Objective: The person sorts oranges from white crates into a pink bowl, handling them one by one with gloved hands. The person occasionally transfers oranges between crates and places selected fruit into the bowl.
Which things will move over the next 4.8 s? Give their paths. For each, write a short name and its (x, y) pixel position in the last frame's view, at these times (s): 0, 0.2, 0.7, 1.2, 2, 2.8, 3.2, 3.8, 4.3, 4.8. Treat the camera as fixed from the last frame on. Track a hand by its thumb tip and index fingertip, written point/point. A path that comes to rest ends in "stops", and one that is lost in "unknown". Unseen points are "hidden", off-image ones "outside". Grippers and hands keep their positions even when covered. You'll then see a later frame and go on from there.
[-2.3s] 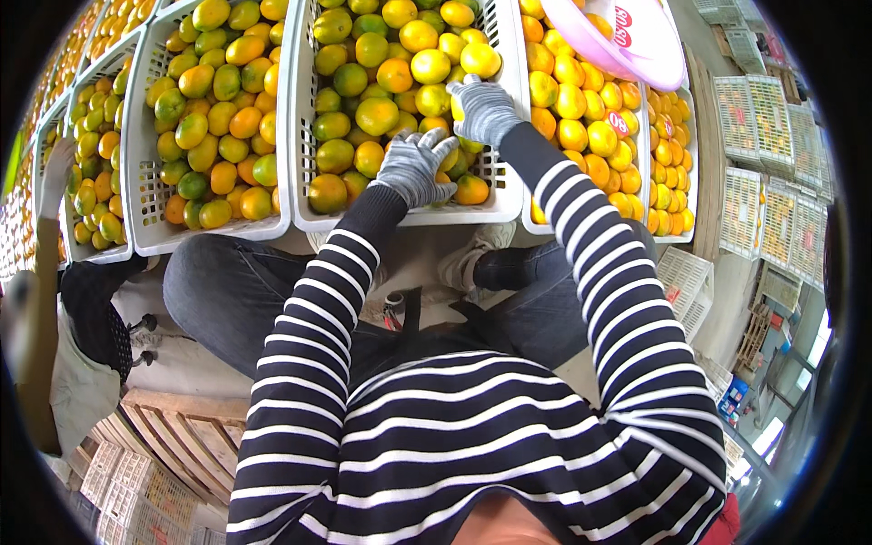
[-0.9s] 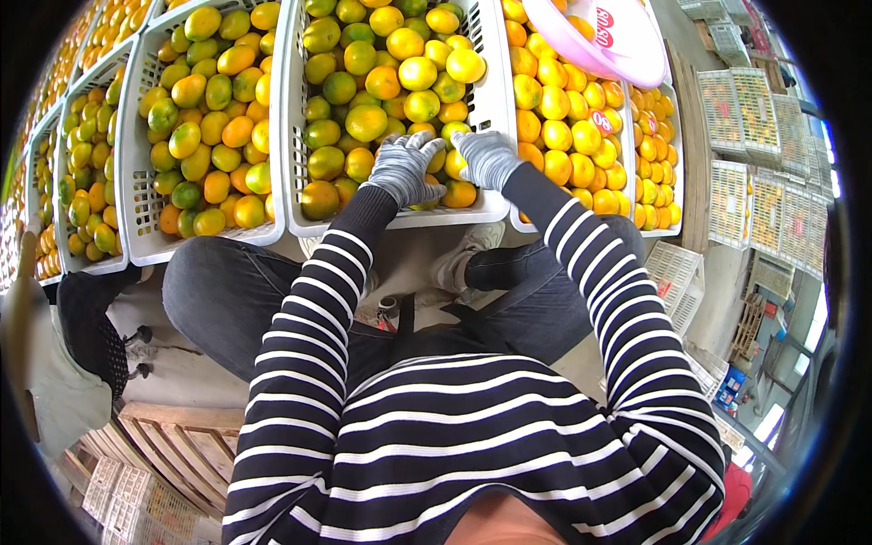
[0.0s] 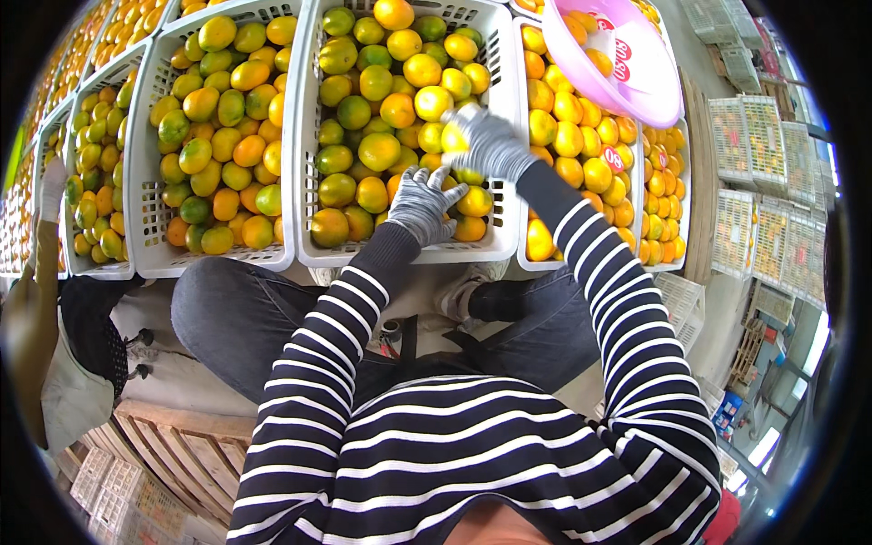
deep orange citrus fruit: (398, 110) (398, 110) (398, 110) (398, 110) (398, 110) (401, 131) (403, 123) stops
large yellow-green orange: (379, 151) (379, 151) (401, 150) (422, 149) (378, 155) stops
bright yellow orange: hidden hidden hidden (427, 70) (427, 70) (427, 70) (427, 70) (427, 70) (435, 66) (433, 52)
yellow orange: (456, 139) (463, 161) hidden hidden hidden hidden hidden hidden hidden hidden
left hand: (457, 223)/(464, 187) (455, 223)/(458, 188) (410, 112)/(412, 101) (426, 163)/(431, 121) (369, 162)/(369, 132) (372, 190)/(366, 148) stops
right hand: (457, 159)/(458, 118) (452, 165)/(459, 130) (431, 174)/(448, 136) (433, 174)/(453, 133) (418, 160)/(423, 121) (401, 142)/(399, 113) (400, 116)/(407, 82) (348, 146)/(347, 110) (407, 76)/(419, 52) (427, 56)/(447, 36)

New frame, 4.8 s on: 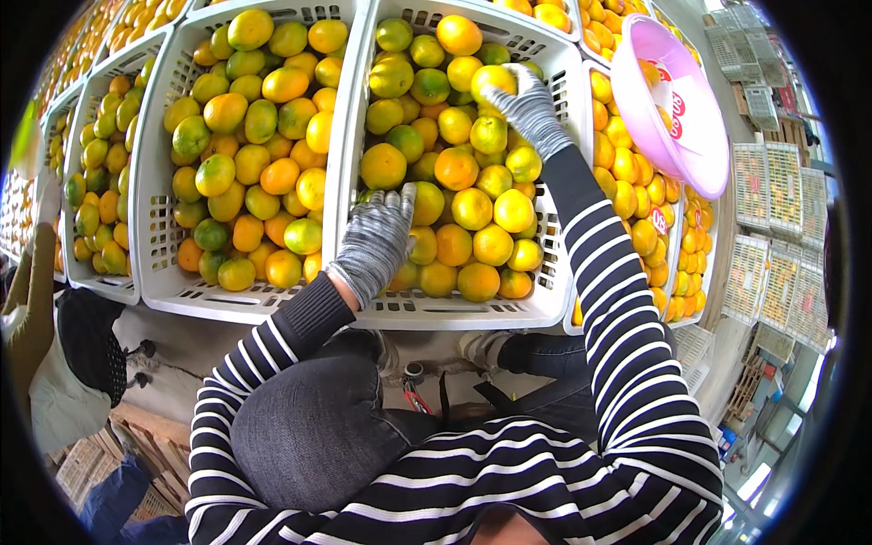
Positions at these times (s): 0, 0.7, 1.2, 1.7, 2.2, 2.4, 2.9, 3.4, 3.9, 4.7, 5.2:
deep orange citrus fruit: (456, 169) (456, 169) (456, 169) (446, 153) (430, 160) (438, 160) (435, 172) (441, 174) (431, 164) stops
bright yellow orange: (493, 86) (514, 130) (451, 96) (428, 112) (428, 112) (428, 112) (428, 112) (428, 112) (428, 112) (428, 112) (447, 136)
left hand: (413, 237)/(410, 186) (421, 188)/(415, 175) (403, 211)/(405, 188) (408, 221)/(405, 188) (419, 208)/(409, 178) (431, 215)/(418, 178) (427, 192)/(437, 148) (432, 194)/(439, 154) (432, 194)/(437, 152) (446, 193)/(465, 161) (445, 194)/(463, 165)
right hand: (487, 90)/(507, 69) (504, 132)/(516, 110) (455, 110)/(467, 73) (429, 177)/(445, 135) (423, 178)/(437, 149) (431, 175)/(444, 140) (442, 183)/(434, 154) (460, 230)/(459, 191) (489, 151)/(491, 110) (448, 126)/(448, 91) (449, 122)/(456, 123)

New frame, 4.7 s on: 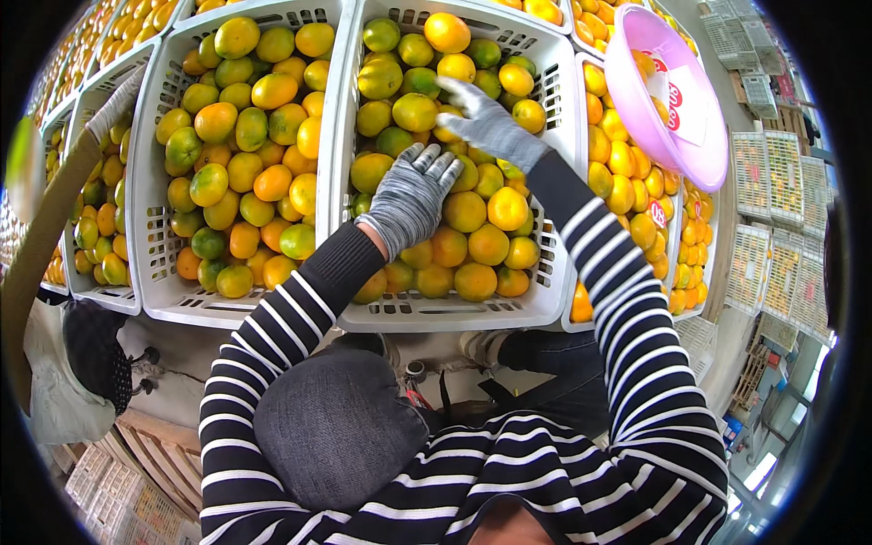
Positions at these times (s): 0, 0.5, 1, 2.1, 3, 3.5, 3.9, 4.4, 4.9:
bright yellow orange: (414, 112) (436, 136) (455, 116) hidden hidden hidden hidden hidden hidden
small yellow orange: (516, 79) (516, 79) (516, 79) (516, 79) (516, 79) (516, 79) (515, 78) (518, 119) (517, 120)
left hand: (437, 193)/(454, 160) (436, 195)/(453, 164) (455, 178)/(450, 131) (487, 149)/(487, 126) (483, 175)/(518, 155) (497, 169)/(501, 134) (498, 167)/(512, 127) (505, 174)/(513, 137) (505, 177)/(514, 138)
right hand: (436, 125)/(434, 89) (437, 121)/(446, 121) (463, 77)/(475, 59) (522, 154)/(510, 132) (507, 116)/(519, 95) (517, 145)/(519, 139) (502, 80)/(505, 60) (534, 125)/(532, 109) (504, 85)/(506, 86)

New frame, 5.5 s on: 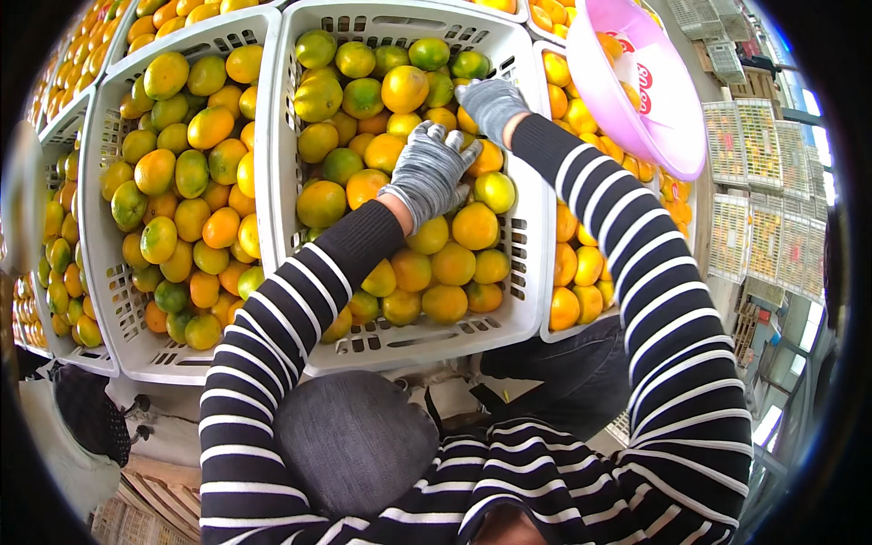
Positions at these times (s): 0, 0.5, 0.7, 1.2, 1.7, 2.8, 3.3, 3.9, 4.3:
large golden orange: (405, 89) (405, 89) (405, 89) (405, 89) (407, 88) (444, 117) (460, 122) stops
green-tinged golden orange: (155, 172) (155, 172) (155, 172) (145, 182) (143, 150) (368, 119) (360, 131) (356, 128) (354, 126)
left hand: (463, 189)/(471, 144) (476, 180)/(473, 137) (445, 151)/(442, 131) (199, 190)/(190, 152) (107, 152)/(160, 113) (376, 127)/(363, 91) (345, 136)/(364, 100) (171, 182)/(177, 162) (121, 235)/(121, 220)
right hand: (463, 102)/(464, 98) (478, 112)/(478, 95) (453, 131)/(457, 108) (436, 147)/(446, 126) (412, 102)/(420, 66) (431, 121)/(439, 84) (386, 154)/(388, 129) (334, 136)/(328, 120) (332, 168)/(323, 158)

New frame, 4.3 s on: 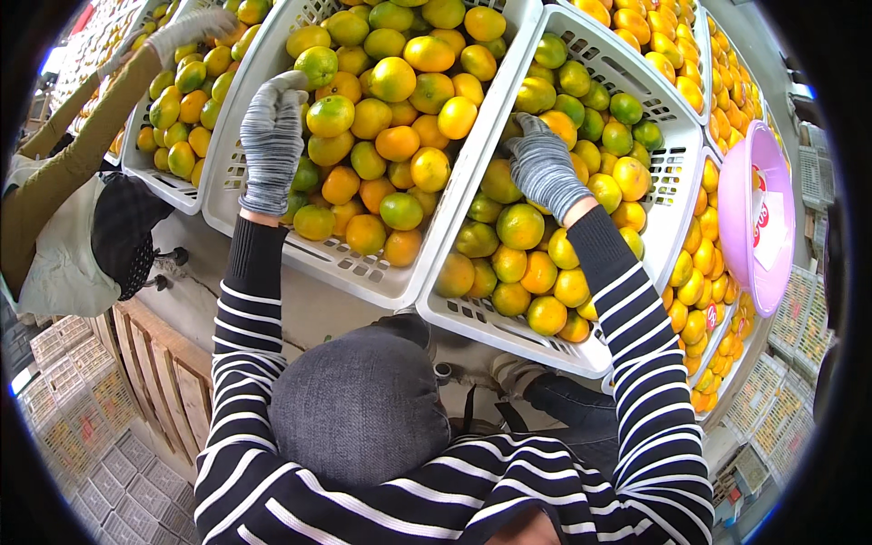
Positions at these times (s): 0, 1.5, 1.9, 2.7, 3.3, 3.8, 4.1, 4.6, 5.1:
oval yellow-green orange: (392, 79) (349, 68) (347, 73) (618, 125) (607, 127) (598, 128) stops
oval golden orange: (428, 53) (428, 53) (428, 53) (428, 53) (428, 53) (410, 34) (581, 68) (643, 151) (643, 151)
left hand: (300, 87)/(307, 74) (325, 58)/(347, 55) (325, 61)/(346, 57) (618, 139)/(624, 109) (397, 102)/(392, 81) (410, 39)/(421, 34) (572, 55)/(581, 48) (635, 150)/(651, 131) (428, 11)/outside
right hand: (515, 152)/(509, 140) (527, 79)/(540, 66) (518, 106)/(526, 80) (608, 118)/(611, 96) (565, 105)/(588, 106) (666, 158)/(661, 149) (640, 194)/(644, 179) (636, 219)/(638, 201) (617, 153)/(638, 134)

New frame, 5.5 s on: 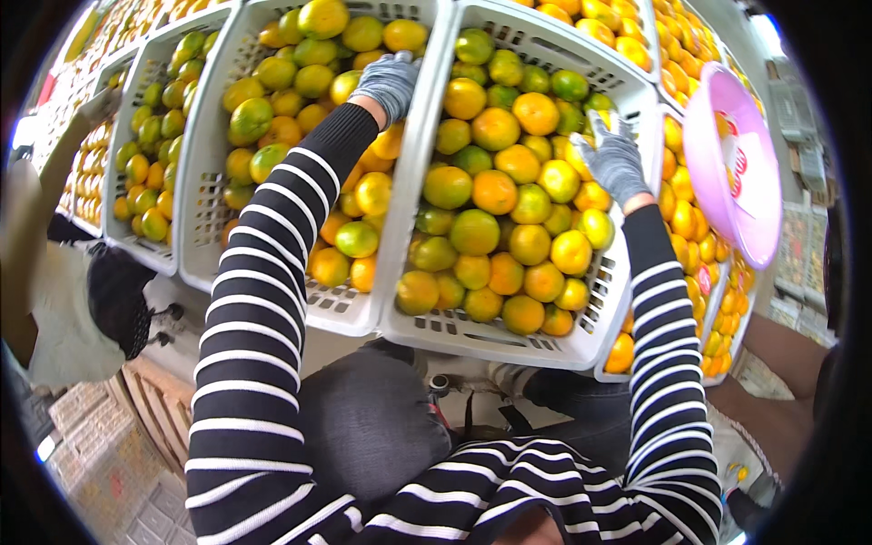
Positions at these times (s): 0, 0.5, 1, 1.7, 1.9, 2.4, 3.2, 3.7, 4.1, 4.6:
green-patched orange: (349, 89) (372, 37) (520, 60) (548, 63) (550, 84) (539, 84) (541, 80) (541, 80) (541, 80) hidden
small deep orange citrus fruit: hidden hidden hidden hidden hidden hidden (338, 185) (583, 77) (584, 115) (582, 112)
left hand: (417, 83)/(413, 69) (366, 29)/(361, 31) (484, 40)/(496, 45) (547, 79)/(533, 39) (544, 100)/(542, 66) (493, 54)/(495, 46) (330, 197)/(340, 154) (567, 91)/(575, 56) (574, 122)/(586, 96) (562, 114)/(586, 88)
right hand: (575, 141)/(595, 112) (581, 136)/(593, 115) (598, 120)/(598, 100) (521, 143)/(531, 103) (518, 155)/(534, 112) (515, 99)/(542, 66) (622, 151)/(623, 125) (598, 131)/(595, 108) (598, 138)/(605, 103) (603, 137)/(607, 107)

